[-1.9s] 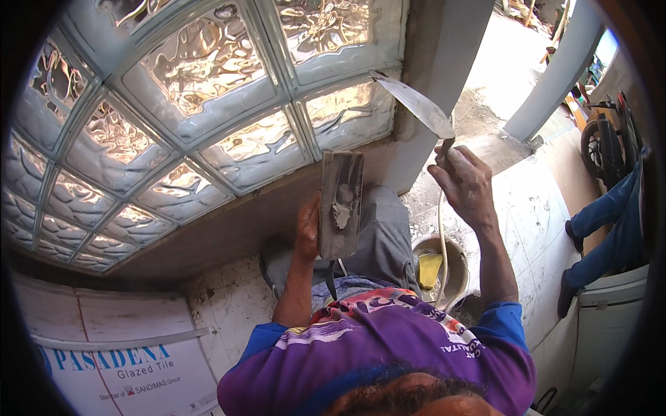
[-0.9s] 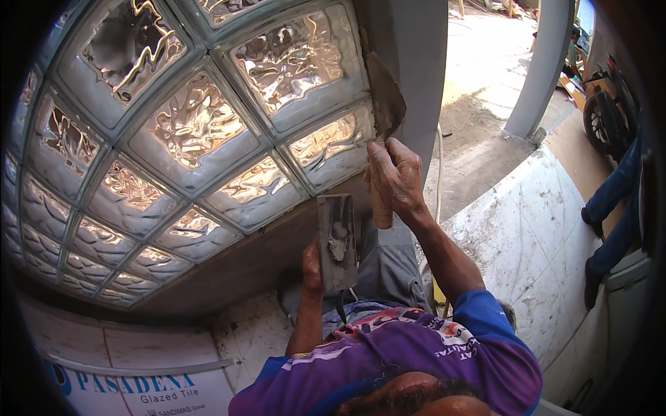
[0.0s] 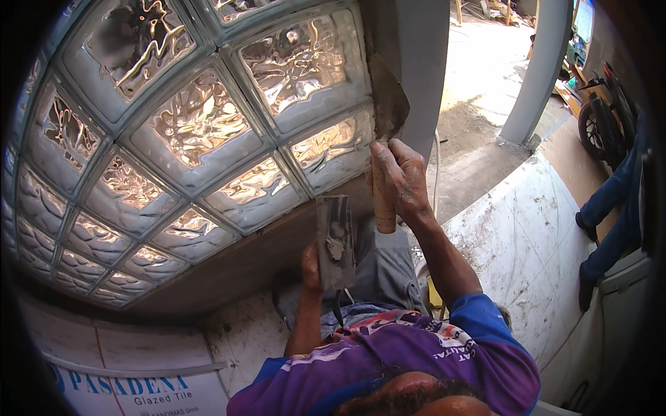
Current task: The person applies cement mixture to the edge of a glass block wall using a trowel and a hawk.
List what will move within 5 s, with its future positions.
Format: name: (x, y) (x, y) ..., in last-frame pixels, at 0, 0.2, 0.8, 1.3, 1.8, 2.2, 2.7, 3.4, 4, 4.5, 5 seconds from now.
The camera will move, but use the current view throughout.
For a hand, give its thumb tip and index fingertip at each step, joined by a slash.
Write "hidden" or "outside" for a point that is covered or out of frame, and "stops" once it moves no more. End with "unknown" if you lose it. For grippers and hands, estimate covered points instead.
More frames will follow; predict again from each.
pointed steel trowel with wooden handle: (392, 112) (397, 145) (382, 180) (424, 171) (382, 181) (436, 186) (408, 196) (424, 189) (368, 93) (365, 89) (379, 87)
rectangular grey mortar hawk: (335, 241) (340, 236) (339, 193) (330, 174) (331, 187) (325, 185) (345, 182) (336, 191) (303, 213) (306, 222) (314, 220)
left hand: (316, 247)/(333, 233) (316, 243)/(337, 228) (317, 190)/(336, 173) (305, 186)/(326, 167) (309, 196)/(324, 174) (322, 190)/(326, 171) (348, 195)/(337, 178) (344, 209)/(326, 193) (283, 231)/(297, 204) (304, 240)/(300, 218) (309, 234)/(310, 214)
right hand: (375, 146)/(379, 165) (388, 182)/(389, 193) (401, 207)/(403, 192) (442, 214)/(448, 201) (410, 213)/(415, 193) (445, 227)/(452, 215) (445, 239)/(436, 255) (445, 244)/(456, 232) (344, 152)/(352, 140) (341, 138)/(344, 130) (355, 127)/(353, 135)

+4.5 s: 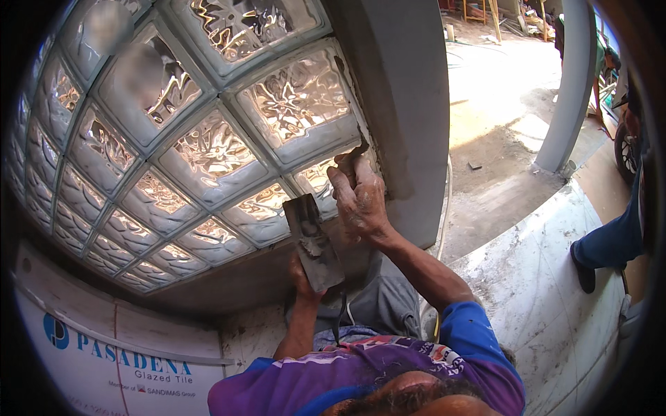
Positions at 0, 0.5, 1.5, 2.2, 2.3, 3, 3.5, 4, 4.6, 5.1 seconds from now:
pointed steel trowel with wooden handle: (359, 123) (371, 120) (370, 123) (374, 131) (371, 126) (374, 135) (384, 148) (370, 115) (374, 127) (386, 161)
rectangular grey mortar hawk: (313, 242) (320, 242) (321, 247) (327, 251) (327, 251) (331, 253) (330, 256) (332, 260) (339, 261) (335, 265)
left hand: (308, 259)/(309, 238) (313, 254)/(318, 236) (300, 253)/(318, 238) (315, 259)/(328, 248) (313, 258)/(328, 248) (315, 261)/(328, 247) (322, 267)/(330, 252) (314, 265)/(330, 253) (329, 269)/(338, 260) (322, 279)/(335, 262)
right hand: (334, 171)/(341, 162) (343, 161)/(346, 167) (339, 162)/(347, 169) (349, 178)/(354, 189) (347, 172)/(351, 183) (353, 180)/(356, 193) (369, 189)/(370, 203) (357, 159)/(358, 176) (368, 170)/(371, 188) (380, 198)/(378, 213)

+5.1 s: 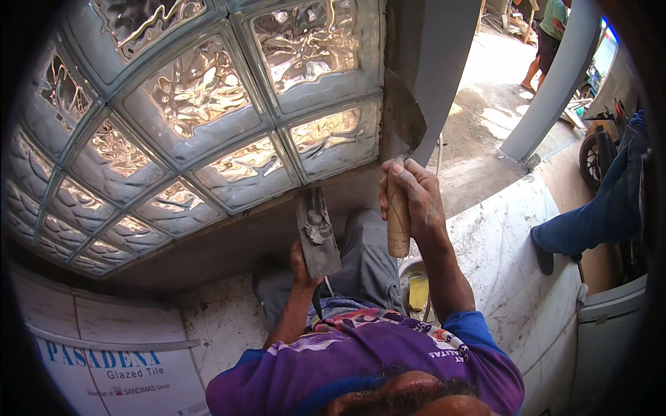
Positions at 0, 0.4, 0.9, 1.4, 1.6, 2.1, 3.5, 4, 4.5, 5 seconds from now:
pointed steel trowel with wooden handle: (404, 125) (408, 123) (401, 154) (414, 169) (417, 169) (397, 217) (399, 82) (390, 0) outside outside
rectangular grey mortar hawk: (317, 233) (320, 234) (320, 234) (316, 237) (322, 235) (352, 216) (328, 214) (318, 220) stops
left hand: (305, 249)/(316, 230) (306, 243)/(318, 228) (314, 248)/(315, 232) (301, 248)/(312, 231) (308, 245)/(322, 226) (339, 228)/(354, 211) (303, 214)/(325, 202) (295, 225)/(319, 214) (301, 225)/(323, 216) (300, 226)/(321, 220)
right hand: (395, 163)/(388, 178) (397, 169)/(387, 176) (392, 193)/(389, 206) (421, 220)/(428, 209) (435, 211)/(444, 197) (442, 221)/(439, 237) (378, 147)/(381, 136) (346, 47)/(352, 42) (354, 17)/(356, 25) (369, 27)/(366, 43)

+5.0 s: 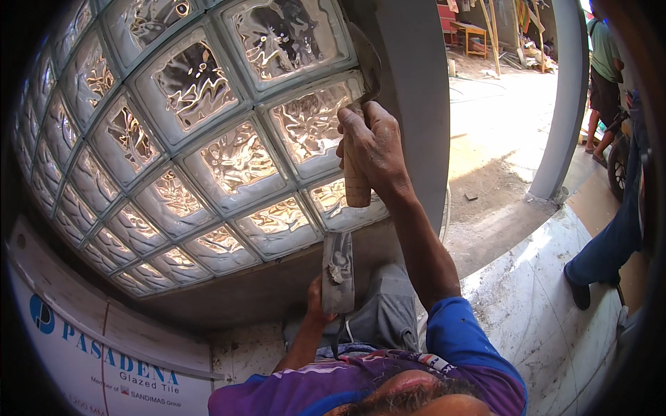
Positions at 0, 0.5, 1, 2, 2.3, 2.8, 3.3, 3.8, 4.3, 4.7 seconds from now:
pointed steel trowel with wooden handle: (368, 71) (374, 115) (394, 182) (373, 209) (372, 203) (375, 213) (380, 204) (385, 133) (355, 83) (364, 78)
rectangular grey mortar hawk: (337, 272) (330, 258) (321, 209) (301, 204) (302, 208) (320, 224) (310, 218) (303, 227) (292, 237) (298, 238)
left hand: (321, 273)/(340, 268) (310, 260)/(331, 249) (336, 226)/(329, 203) (281, 215)/(298, 199) (290, 221)/(295, 205) (286, 231)/(312, 213) (284, 226)/(305, 211) (275, 236)/(293, 219) (270, 244)/(285, 226) (274, 248)/(290, 229)
right hand: (343, 110)/(347, 121) (361, 183)/(363, 180) (415, 238)/(419, 218) (404, 242)/(401, 222) (396, 227)/(395, 208) (422, 208)/(424, 225) (415, 231)/(414, 211) (357, 184)/(372, 167) (329, 118)/(333, 123) (337, 114)/(338, 120)

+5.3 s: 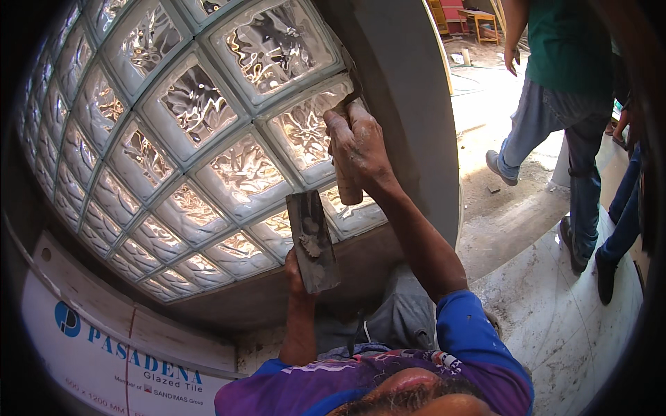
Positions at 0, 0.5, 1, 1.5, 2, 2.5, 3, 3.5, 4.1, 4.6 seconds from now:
pointed steel trowel with wooden handle: (354, 77) (364, 104) (344, 54) (368, 102) (342, 46) (371, 115) (370, 134) (383, 211) (459, 229) (420, 277)
rectangular grey mortar hawk: (312, 241) (312, 245) (314, 245) (319, 248) (318, 248) (323, 246) (333, 235) (324, 226) (358, 232) (371, 231)
left hand: (290, 250)/(307, 233) (295, 255)/(307, 237) (291, 253)/(308, 236) (295, 255)/(313, 240) (293, 255)/(312, 239) (300, 253)/(319, 238) (311, 240)/(333, 226) (306, 230)/(329, 213) (338, 235)/(366, 221) (344, 236)/(369, 226)
right hand: (332, 116)/(334, 124) (344, 142)/(344, 145) (326, 96)/(330, 104) (350, 140)/(350, 147) (323, 87)/(328, 99) (359, 152)/(359, 164) (407, 190)/(407, 191) (433, 213)/(435, 223) (470, 279)/(473, 258) (443, 295)/(444, 279)

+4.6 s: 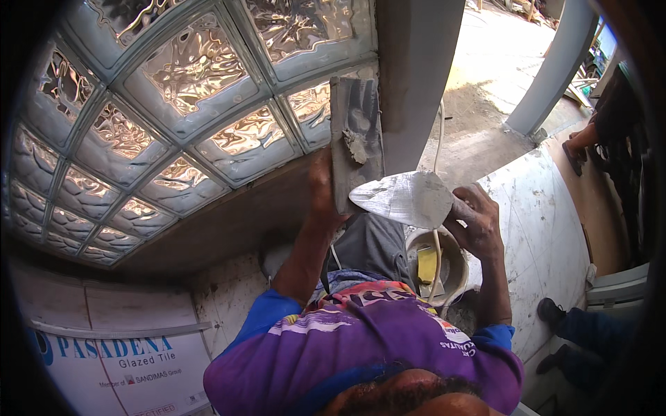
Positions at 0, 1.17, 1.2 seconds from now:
pointed steel trowel with wooden handle: (414, 200) (493, 266) (488, 269)
rectangular grey mortar hawk: (357, 144) (374, 199) (373, 202)
left hand: (324, 149)/(353, 137) (360, 206)/(371, 196) (365, 210)/(371, 199)
right hand: (439, 220)/(444, 203) (489, 288)/(498, 282) (484, 293)/(492, 286)

